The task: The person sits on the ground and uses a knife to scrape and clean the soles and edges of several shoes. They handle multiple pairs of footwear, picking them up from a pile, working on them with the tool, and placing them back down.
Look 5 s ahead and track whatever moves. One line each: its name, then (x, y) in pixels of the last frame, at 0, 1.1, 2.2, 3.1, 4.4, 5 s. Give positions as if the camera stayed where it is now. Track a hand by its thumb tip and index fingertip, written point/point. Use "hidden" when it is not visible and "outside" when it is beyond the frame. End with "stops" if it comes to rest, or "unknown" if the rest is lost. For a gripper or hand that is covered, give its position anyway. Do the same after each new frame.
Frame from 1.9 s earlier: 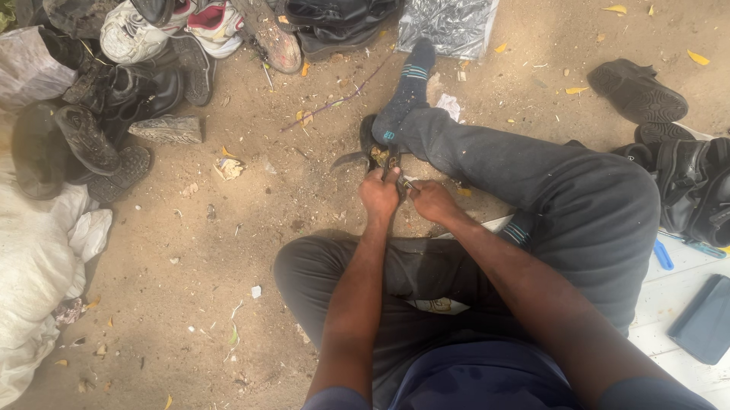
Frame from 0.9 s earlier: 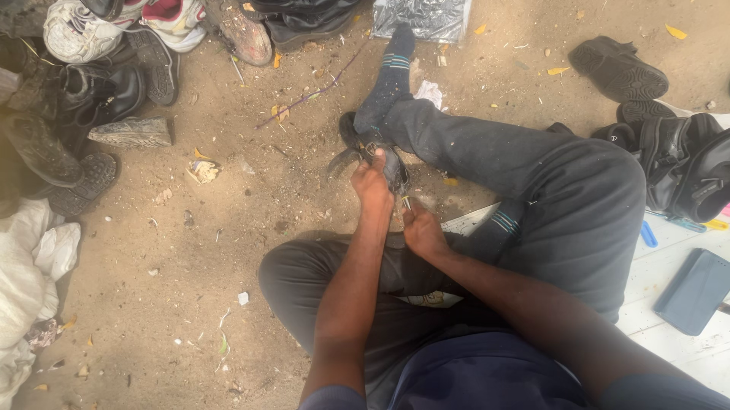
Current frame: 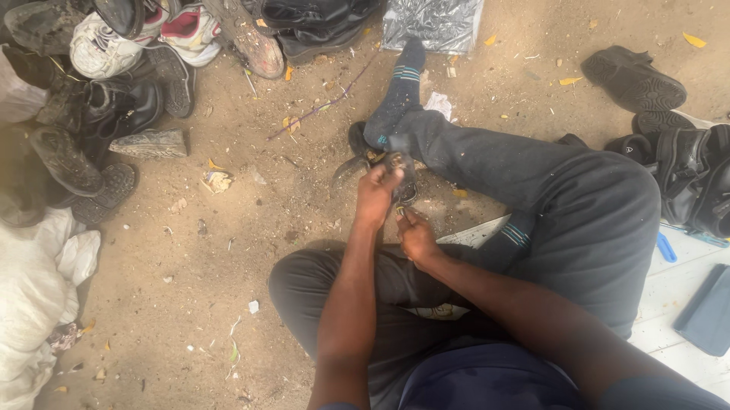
knife: (403, 210) (405, 190) (389, 228) (398, 187) (407, 247) (437, 255)
black shoe sole: (382, 162) (347, 212) (365, 193) (386, 203) (389, 180) (379, 186)
black leather shoe upper strip: (363, 165) (384, 141) (356, 164) (359, 147) (351, 179) (312, 180)
worn yellow insole: hidden hidden hidden hidden (385, 181) (387, 201)
left hand: (392, 176)/(396, 170) (383, 174)/(385, 175) (355, 169)/(355, 174) (386, 183)/(382, 177) (356, 179)/(356, 177) (345, 218)/(309, 187)
right hand: (401, 219)/(397, 213) (417, 203)/(416, 200) (397, 237)/(402, 242) (409, 198)/(411, 194) (403, 262)/(407, 259) (445, 264)/(447, 252)

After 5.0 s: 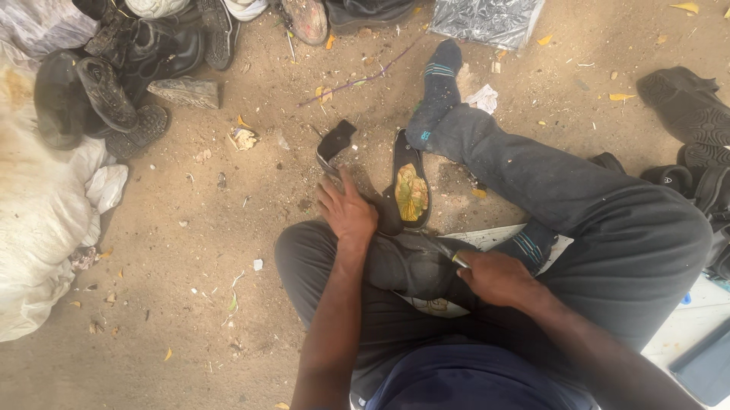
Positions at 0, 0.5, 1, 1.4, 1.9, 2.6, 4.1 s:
knife: (452, 255) (407, 174) (404, 122) (386, 183) (395, 198) (446, 222) (380, 176)
black leather shoe upper strip: (340, 159) (338, 164) (335, 168) (336, 172) (329, 187) (365, 226) hidden
worn yellow insole: (411, 192) (412, 178) (439, 15) (419, 23) stops
black insole with logo: hidden hidden (404, 172) (404, 172) (404, 172) (404, 172) (359, 172)
left hand: (366, 202)/(336, 166) (397, 198)/(386, 194) (390, 197)/(387, 192) (391, 195)/(384, 188) (382, 194)/(376, 198) (357, 228)/(352, 226) (342, 184)/(332, 166)
right hand: (458, 265)/(462, 254) (412, 202)/(420, 184) (415, 142)/(420, 134) (404, 204)/(402, 185) (408, 211)/(403, 200) (469, 244)/(457, 223) (363, 196)/(367, 179)

